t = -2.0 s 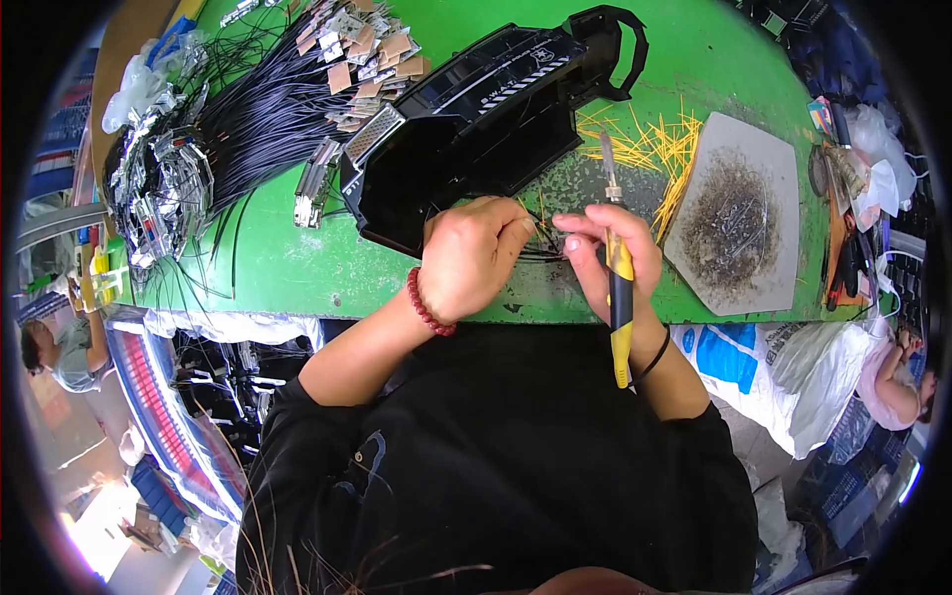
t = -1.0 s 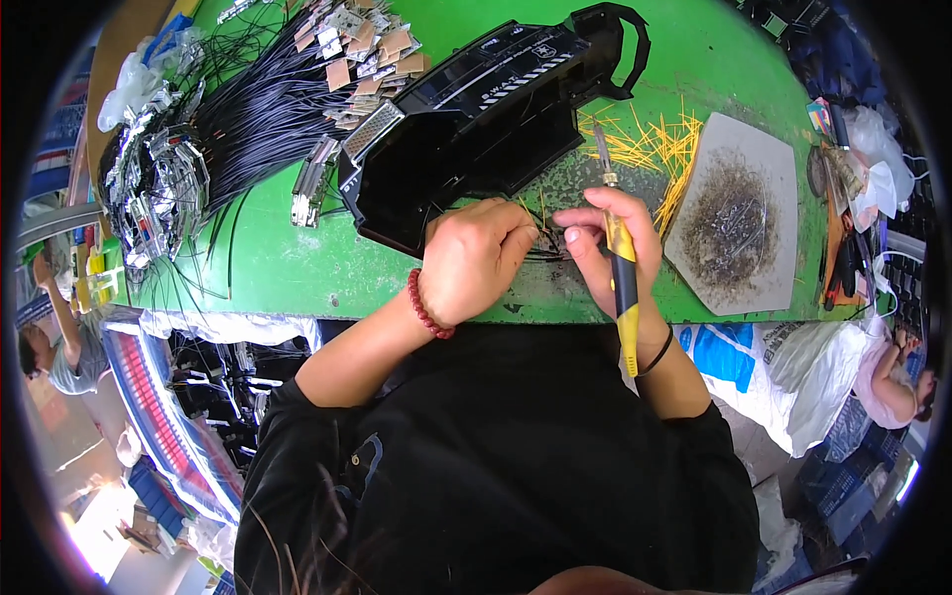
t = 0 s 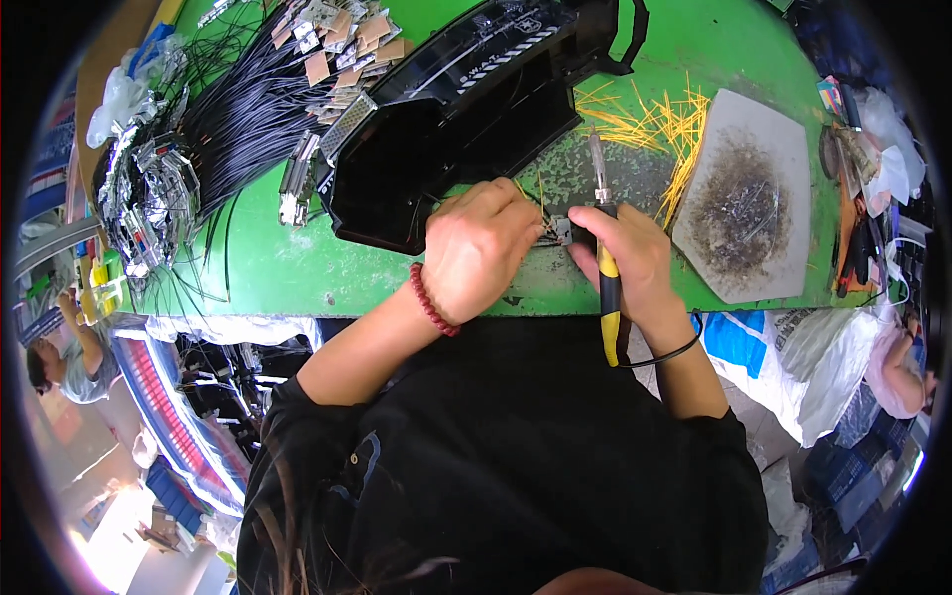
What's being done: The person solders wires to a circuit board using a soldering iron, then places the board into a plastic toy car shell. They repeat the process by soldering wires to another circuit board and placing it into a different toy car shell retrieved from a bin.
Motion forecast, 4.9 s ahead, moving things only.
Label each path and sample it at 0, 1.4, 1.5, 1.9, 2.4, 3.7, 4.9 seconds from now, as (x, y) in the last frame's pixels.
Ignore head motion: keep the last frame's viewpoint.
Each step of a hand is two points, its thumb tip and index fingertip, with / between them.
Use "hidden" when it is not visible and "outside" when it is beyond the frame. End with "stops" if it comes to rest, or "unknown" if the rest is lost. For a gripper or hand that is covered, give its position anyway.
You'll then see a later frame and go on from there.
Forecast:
yellow and black soldering iron: (607, 253) (765, 281) (789, 308) (770, 308) (777, 306) (661, 286) (658, 286)
left hand: (531, 226)/(529, 220) (540, 217)/(538, 222) (533, 219)/(529, 222) (536, 219)/(531, 222) (537, 217)/(532, 222) (546, 217)/(539, 221) (549, 216)/(538, 223)
right hand: (582, 249)/(573, 213) (758, 280)/(765, 225) (800, 300)/(787, 251) (763, 282)/(770, 275) (772, 281)/(777, 270) (634, 269)/(640, 255) (628, 269)/(637, 254)

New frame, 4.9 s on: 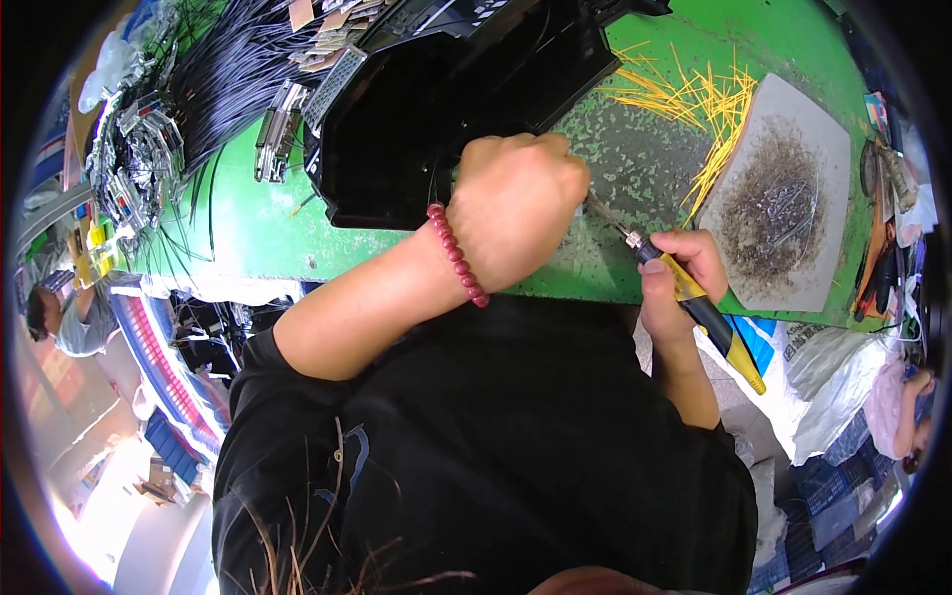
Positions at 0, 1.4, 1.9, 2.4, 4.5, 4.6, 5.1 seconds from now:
yellow and black soldering iron: (677, 283) (682, 285) (678, 295) (669, 296) (651, 231) (653, 221) (637, 229)
small white circuit board with wires: hidden hidden (577, 203) hidden (590, 188) (593, 185) (586, 171)
left hand: (562, 185)/(548, 192) (559, 187)/(549, 189) (559, 184)/(550, 190) (560, 186)/(554, 192) (565, 190)/(570, 177) (562, 193)/(577, 175) (574, 208)/(584, 185)
right hand: (646, 259)/(658, 242) (653, 261)/(667, 240) (644, 273)/(663, 254) (636, 273)/(654, 255) (606, 198)/(622, 166) (613, 191)/(624, 158) (609, 207)/(611, 191)

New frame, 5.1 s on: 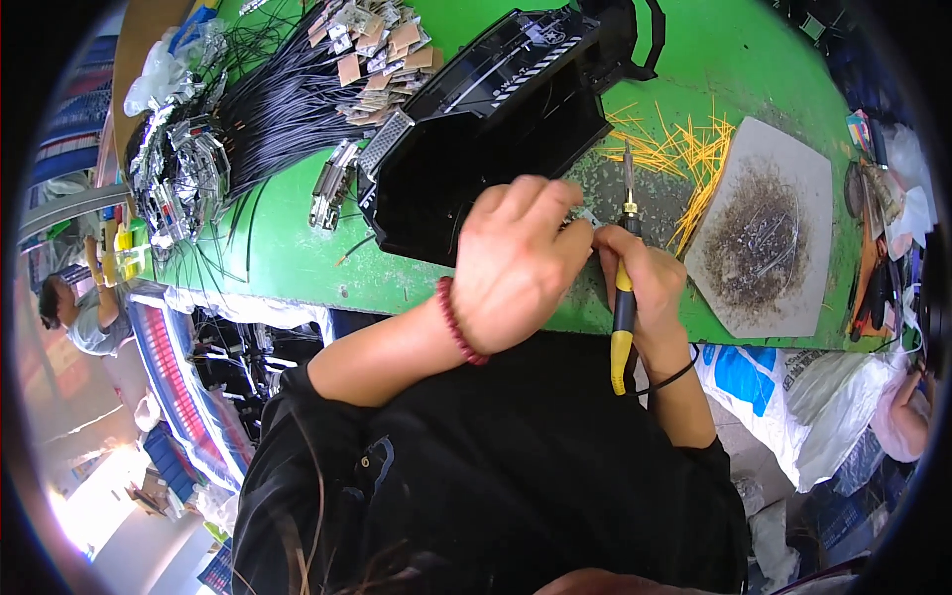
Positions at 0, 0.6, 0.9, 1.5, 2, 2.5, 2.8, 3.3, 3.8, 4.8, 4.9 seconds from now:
yellow and black soldering iron: (626, 268) (628, 272) (632, 268) (658, 279) (662, 275) (661, 281) (657, 288) (648, 284) (681, 308) (661, 324) (669, 328)
left hand: (571, 250)/(578, 230) (552, 223)/(597, 204) (560, 268)/(588, 253) (569, 270)/(575, 256) (578, 267)/(571, 264) (582, 274)/(573, 272) (581, 262)/(573, 258) (570, 271)/(565, 265) (570, 234)/(563, 232) stops
right hand: (603, 250)/(603, 235) (603, 245)/(603, 229) (604, 238)/(604, 219) (604, 261)/(630, 229) (598, 278)/(637, 218) (599, 282)/(641, 234) (591, 281)/(644, 242) (591, 288)/(628, 249) (689, 313)/(679, 255) (640, 309)/(654, 295) (652, 314)/(664, 298)

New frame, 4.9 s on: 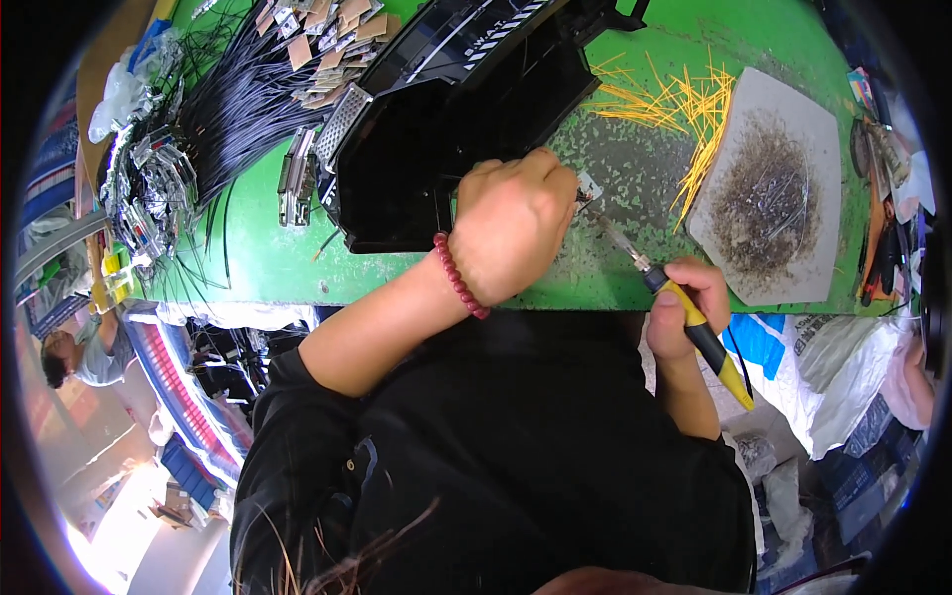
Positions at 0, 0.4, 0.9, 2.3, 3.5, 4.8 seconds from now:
yellow and black soldering iron: (678, 302) (677, 300) (675, 298) (674, 254) (802, 204) hidden
black plastic toy car shell: (461, 110) (461, 110) (461, 110) (461, 110) (515, 40) (553, 37)
left hand: (564, 199)/(559, 199) (563, 199)/(556, 201) (564, 202)/(560, 200) (565, 200)/(561, 198) (442, 32)/outside (522, 87)/(499, 94)

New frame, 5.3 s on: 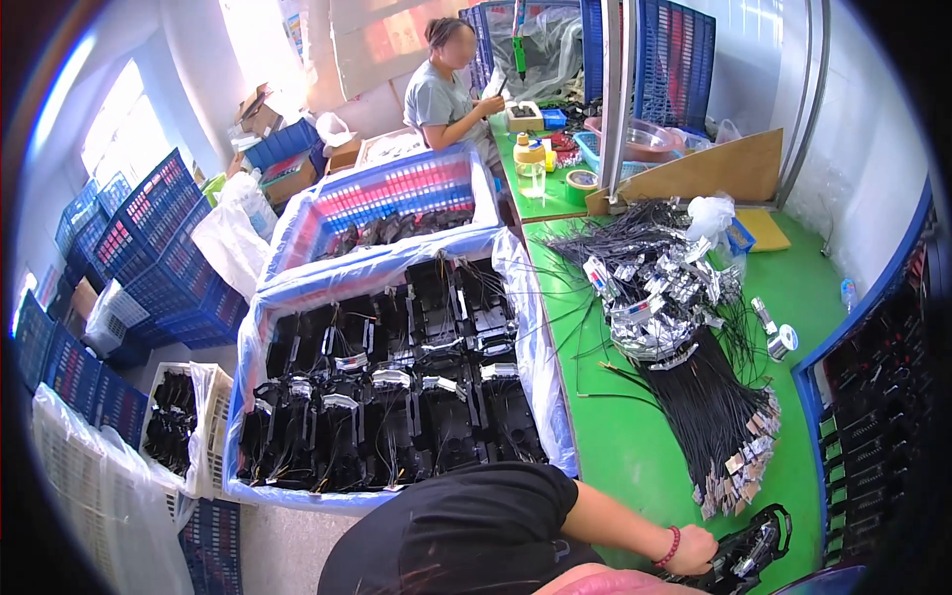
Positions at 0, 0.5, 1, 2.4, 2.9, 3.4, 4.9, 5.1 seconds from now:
black plastic toy car shell: (739, 553) (728, 572) (726, 565) (454, 311) (389, 305) (393, 318) hidden hidden
left hand: (703, 569)/(696, 555) (703, 572)/(701, 555) (712, 561)/(698, 551) (419, 319)/(418, 313) (370, 312)/(365, 312) (371, 325)/(367, 325) (656, 587)/(676, 581) (656, 594)/(668, 588)
right hand: outside outside outside outside/(735, 587) (698, 583)/(715, 571) (680, 585)/(700, 573) (653, 594)/(683, 590) outside

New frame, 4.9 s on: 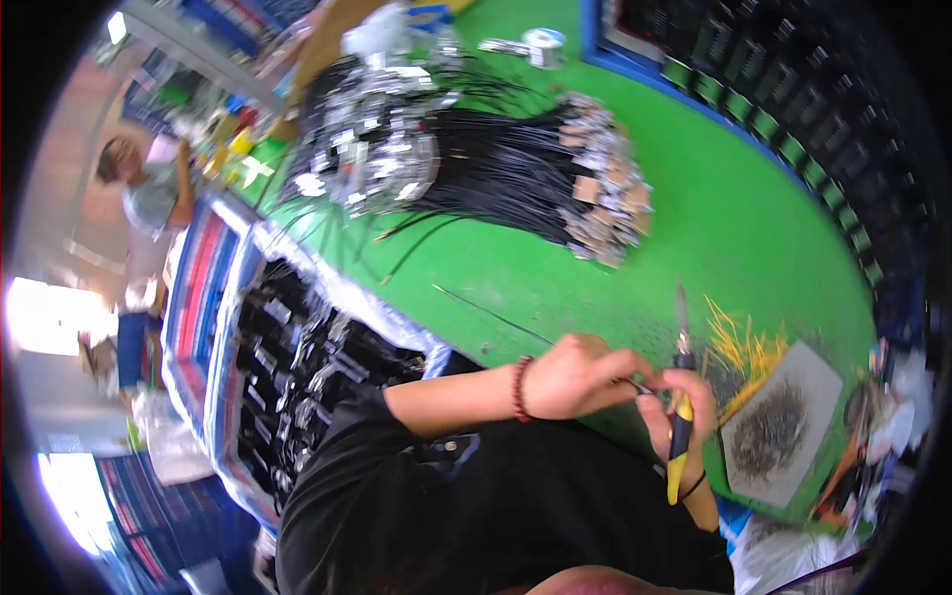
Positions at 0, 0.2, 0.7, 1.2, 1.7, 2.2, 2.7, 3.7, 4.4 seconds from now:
yellow and black soldering iron: (681, 402) (702, 410) (654, 383) (751, 499) (756, 518) (758, 516) (746, 493) (682, 415) (688, 446)
small white circuit board with black wire: (646, 388) (656, 397) (645, 365) (653, 370) stops
short yellow wire: hidden hidden hidden hidden (711, 334) (680, 317) (669, 340) (641, 389) (642, 372)
left hand: (629, 394)/(643, 376) (634, 405)/(643, 388) (547, 317)/(554, 313) (700, 367)/(703, 360) (700, 324)/(704, 322) (669, 310)/(670, 306) (634, 320)/(636, 316) (633, 387)/(636, 382) (632, 372)/(635, 370)
right hand: (639, 400)/(668, 374) (674, 400)/(696, 373) (647, 377)/(650, 350) (752, 485)/(772, 463) (762, 505)/(772, 493) (763, 495)/(772, 488) (746, 481)/(754, 469) (661, 402)/(681, 379) (676, 433)/(682, 421)

